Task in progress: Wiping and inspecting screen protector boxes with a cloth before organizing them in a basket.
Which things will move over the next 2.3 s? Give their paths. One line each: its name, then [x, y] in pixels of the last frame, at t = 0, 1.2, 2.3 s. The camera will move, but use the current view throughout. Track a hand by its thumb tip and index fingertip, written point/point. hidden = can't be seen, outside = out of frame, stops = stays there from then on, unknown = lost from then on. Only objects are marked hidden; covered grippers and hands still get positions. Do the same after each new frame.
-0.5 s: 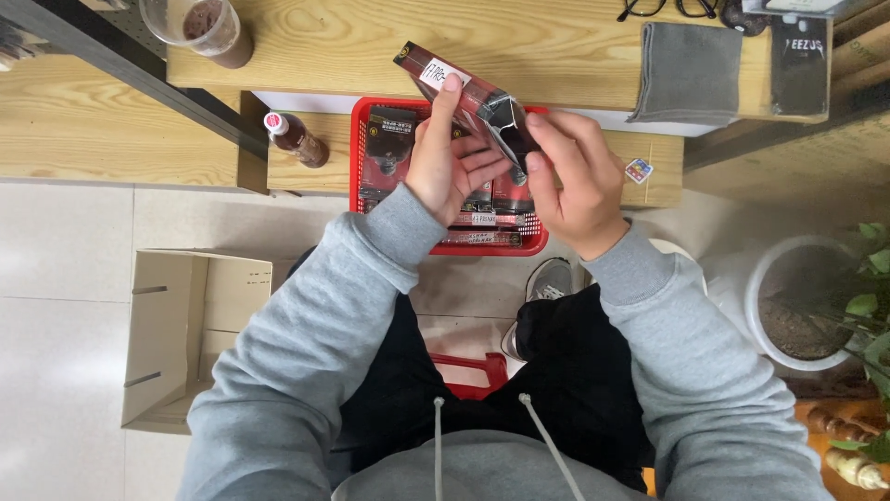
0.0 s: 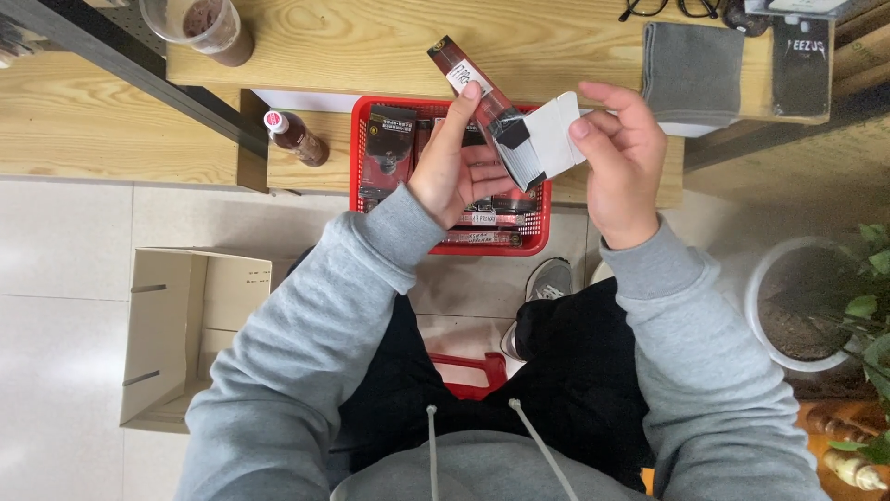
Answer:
red and black screen protector box: [485, 110] [454, 90] [435, 77]
left hand: [472, 89]/[499, 106] [382, 67]/[469, 85] [429, 74]/[430, 92]
right hand: [573, 124]/[585, 90] [493, 166]/[509, 113] [502, 152]/[537, 96]

